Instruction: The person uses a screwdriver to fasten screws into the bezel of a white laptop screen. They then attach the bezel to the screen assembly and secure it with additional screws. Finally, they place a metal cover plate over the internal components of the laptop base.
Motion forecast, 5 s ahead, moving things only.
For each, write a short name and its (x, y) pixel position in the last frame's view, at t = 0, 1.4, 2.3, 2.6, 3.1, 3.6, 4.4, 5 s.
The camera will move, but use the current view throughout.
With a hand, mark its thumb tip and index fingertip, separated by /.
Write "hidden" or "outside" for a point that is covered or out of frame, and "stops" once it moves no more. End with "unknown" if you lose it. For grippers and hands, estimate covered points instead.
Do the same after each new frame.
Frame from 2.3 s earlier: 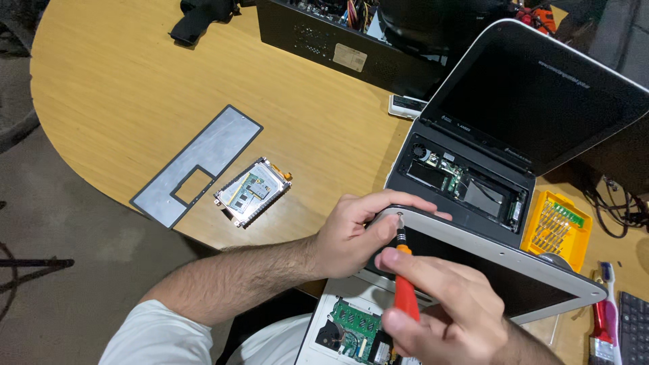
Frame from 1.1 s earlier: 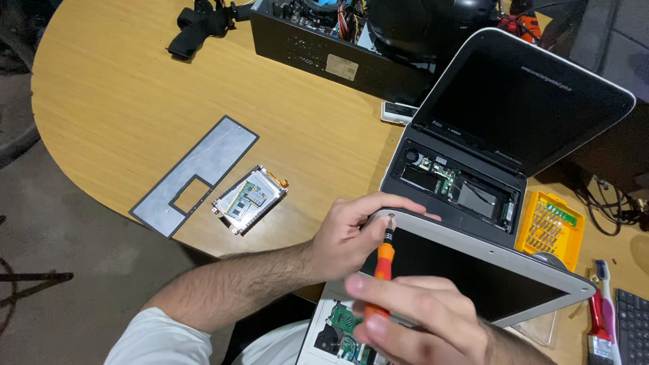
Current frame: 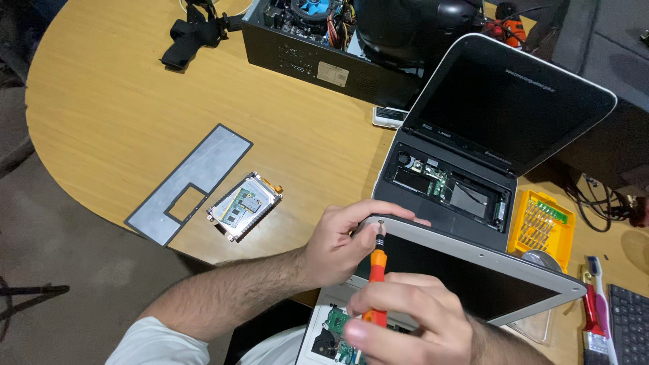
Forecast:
orange and red screwdriver: (377, 276) (369, 280) (372, 279) (372, 278) (370, 278) (376, 276) outside (576, 345)
white laptop: (451, 277) (466, 285) (466, 285) (466, 286) (465, 286) (469, 289) (454, 302) (499, 319)
left hand: (379, 224)/(410, 216) (383, 219)/(411, 215) (381, 220)/(411, 215) (382, 223)/(412, 216) (383, 224)/(413, 216) (383, 225)/(414, 219) (402, 203)/(416, 194) (554, 259)/(561, 253)
right hand: (364, 341)/(352, 327) (334, 329)/(358, 321) (341, 340)/(366, 323) (346, 340)/(359, 322) (344, 343)/(350, 321) (351, 347)/(348, 317) outside (602, 355)/(578, 337)

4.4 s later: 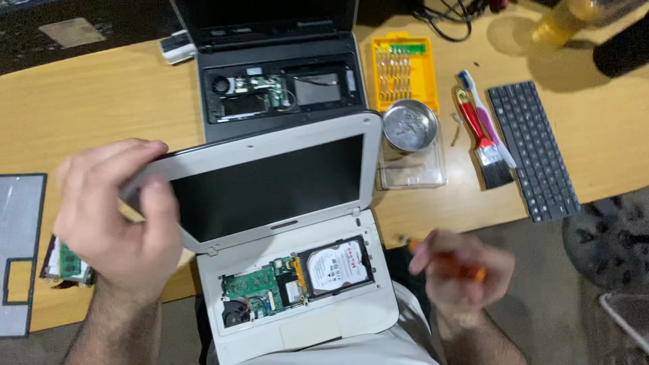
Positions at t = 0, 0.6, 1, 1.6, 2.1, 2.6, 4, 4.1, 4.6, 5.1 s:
orange and red screwdriver: (444, 260) (446, 180) (456, 178) (459, 92) (444, 103) (431, 102) (458, 111) (458, 111) (456, 110) (449, 113)
white laptop: (284, 228) (323, 221) (307, 223) (288, 236) (297, 238) (299, 238) stops
left hand: (146, 169)/(154, 149) (353, 123)/(357, 112) (354, 145)/(342, 124) (364, 164)/(360, 110) (382, 153)/(372, 133) (368, 138)/(366, 138) (372, 146)/(371, 146) (371, 146)/(372, 146) (359, 144)/(362, 94) (356, 143)/(355, 131)
right hand: (476, 292)/(469, 256) (462, 179)/(450, 169) (483, 171)/(467, 168) (541, 72)/(489, 55) (514, 79)/(467, 72) (492, 72)/(448, 71) (532, 90)/(482, 83) (532, 91)/(482, 82) (531, 93)/(485, 82) (521, 101)/(480, 90)

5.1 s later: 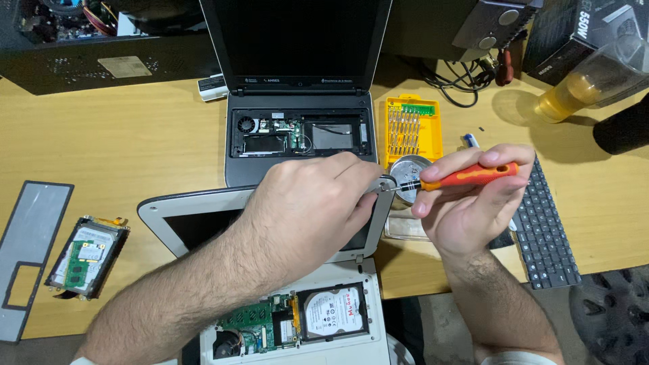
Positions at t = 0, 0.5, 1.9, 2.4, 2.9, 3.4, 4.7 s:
orange and red screwdriver: (456, 178) (456, 177) (462, 225) (447, 238) (442, 240) (447, 244) (433, 261)
white laptop: (309, 277) (310, 279) (320, 280) (319, 282) (320, 284) (328, 284) (327, 280)
left hand: (369, 194)/(369, 183) (370, 197)/(369, 187) (370, 190)/(363, 189) (376, 191)/(365, 188) (381, 191)/(368, 190) (385, 191)/(376, 188) (385, 187)/(372, 191)
right hand: (522, 179)/(485, 161) (521, 177)/(488, 161) (507, 274)/(503, 222) (477, 299)/(485, 256) (470, 299)/(476, 259) (486, 315)/(482, 263) (444, 278)/(409, 232)

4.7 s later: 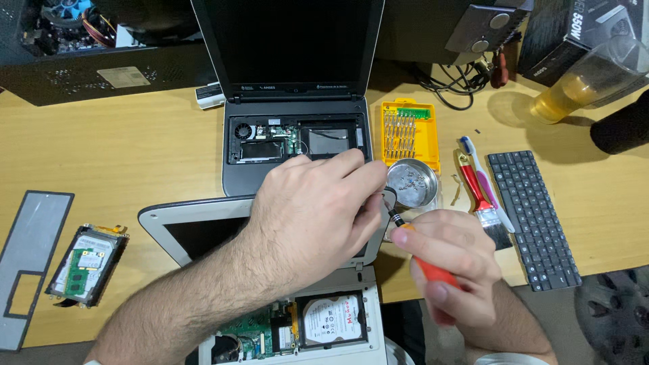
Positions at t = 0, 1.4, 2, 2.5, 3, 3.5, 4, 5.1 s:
orange and red screwdriver: (424, 266) (395, 255) (395, 254) (404, 253) (404, 248) (402, 251) (402, 252) (396, 254)
right hand: (435, 283)/(400, 237) (395, 317)/(374, 281) (388, 317)/(414, 311) (455, 338)/(441, 305) (413, 302)/(403, 301) (392, 310)/(407, 297) (407, 329)/(440, 292) (402, 323)/(425, 299)

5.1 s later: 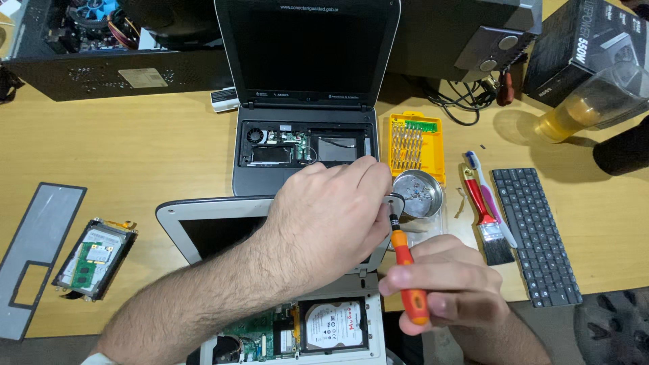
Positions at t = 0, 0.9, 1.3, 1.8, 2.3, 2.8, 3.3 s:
orange and red screwdriver: (404, 260) (404, 259) (405, 259) (409, 261) (451, 305) (410, 359) (409, 357)
white laptop: (319, 290) (320, 290) (320, 289) (319, 291) (290, 323) (295, 278) (298, 254)
left hand: (381, 202)/(369, 197) (377, 201)/(371, 196) (378, 203)/(370, 197) (374, 205)/(368, 200) (381, 216)/(379, 201) (150, 247)/(156, 211) (189, 232)/(188, 221)
right hand: (407, 327)/(432, 304) (421, 324)/(406, 305) (421, 327)/(409, 301) (405, 300)/(394, 282) (466, 312)/(450, 292) outside/(387, 310) outside/(390, 311)

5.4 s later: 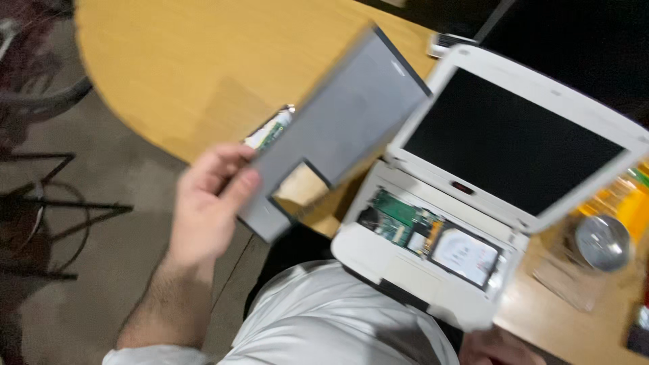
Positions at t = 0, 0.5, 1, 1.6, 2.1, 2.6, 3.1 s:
orange and red screwdriver: hidden (540, 356) (514, 330) (504, 332) (497, 334) (491, 333) (500, 334)
grey metal cover plate: (330, 137) (426, 269) (436, 238) (439, 238) (441, 240) (434, 242) (439, 227)
left hand: (259, 176)/(256, 156) (383, 283)/(393, 232) (396, 250)/(422, 204) (392, 249)/(421, 207) (391, 233)/(404, 192) (362, 222)/(377, 192) (462, 282)/(486, 273)
right hand: (479, 346)/outside (488, 322)/(499, 316) (495, 307)/(496, 290) (484, 310)/(496, 290) (483, 314)/(493, 294) (483, 313)/(485, 291) (486, 314)/(494, 289)

